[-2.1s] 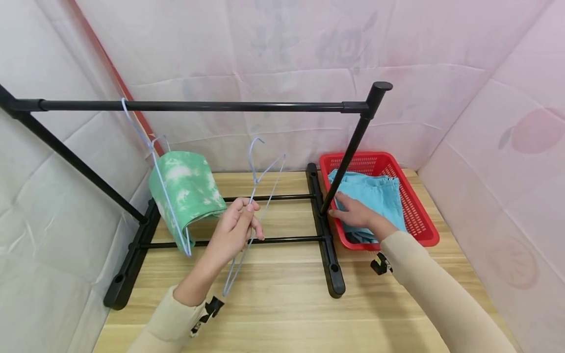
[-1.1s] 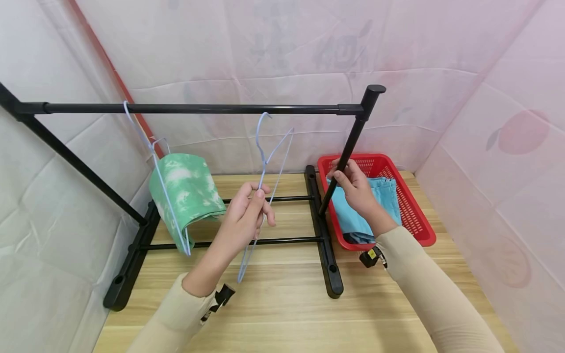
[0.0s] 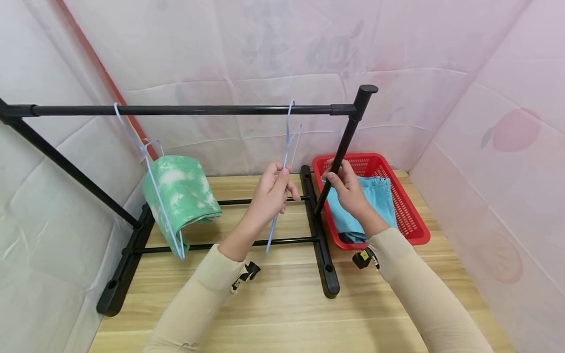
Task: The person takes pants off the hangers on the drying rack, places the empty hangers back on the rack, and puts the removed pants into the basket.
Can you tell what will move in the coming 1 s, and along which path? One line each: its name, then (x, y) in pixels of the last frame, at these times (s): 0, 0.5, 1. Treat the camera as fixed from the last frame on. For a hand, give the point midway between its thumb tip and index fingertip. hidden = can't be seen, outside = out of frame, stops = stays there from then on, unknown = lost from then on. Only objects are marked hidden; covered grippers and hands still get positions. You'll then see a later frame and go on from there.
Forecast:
left hand: (298, 169) (300, 172) (272, 194)

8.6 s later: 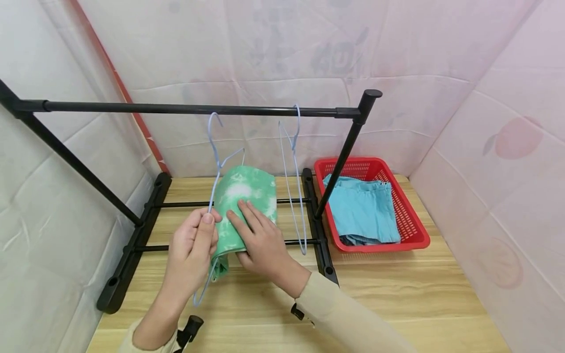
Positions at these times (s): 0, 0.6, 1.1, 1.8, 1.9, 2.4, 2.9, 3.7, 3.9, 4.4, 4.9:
green tie-dye pants: (245, 209) (242, 208) (241, 205) (242, 199) (242, 199) (239, 199) (234, 198) (230, 201) (229, 203) (231, 208) (234, 213)
left hand: (222, 221) (218, 221) (216, 220) (215, 220) (216, 220) (213, 220) (216, 224) (209, 221) stops
right hand: (239, 229) (239, 227) (244, 220) (248, 213) (248, 212) (245, 209) (249, 200) (257, 195) (257, 196) (260, 201) (265, 203)

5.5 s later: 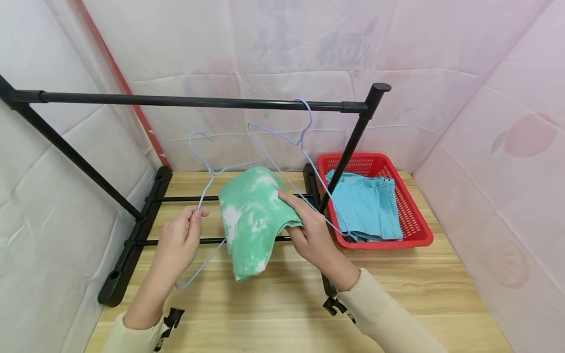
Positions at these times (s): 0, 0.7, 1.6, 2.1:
green tie-dye pants: (255, 217) (271, 231) (332, 240) hidden
right hand: (291, 204) (307, 232) (367, 235) unknown

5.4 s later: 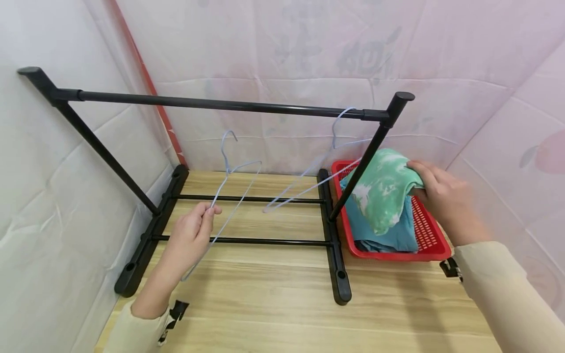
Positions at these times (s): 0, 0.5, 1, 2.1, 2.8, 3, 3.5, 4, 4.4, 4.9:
green tie-dye pants: (384, 188) (377, 209) (382, 213) (385, 205) (389, 208) stops
right hand: (420, 176) (413, 207) (428, 212) (420, 209) (420, 227) (412, 230) (367, 217) (361, 221) (368, 202) (368, 202)

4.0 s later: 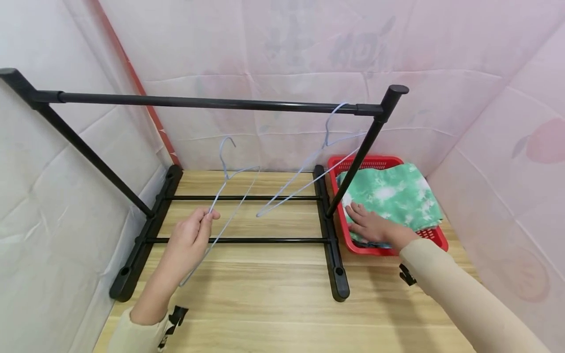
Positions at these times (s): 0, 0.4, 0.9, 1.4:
right hand: (357, 216) (364, 197) (364, 197) unknown

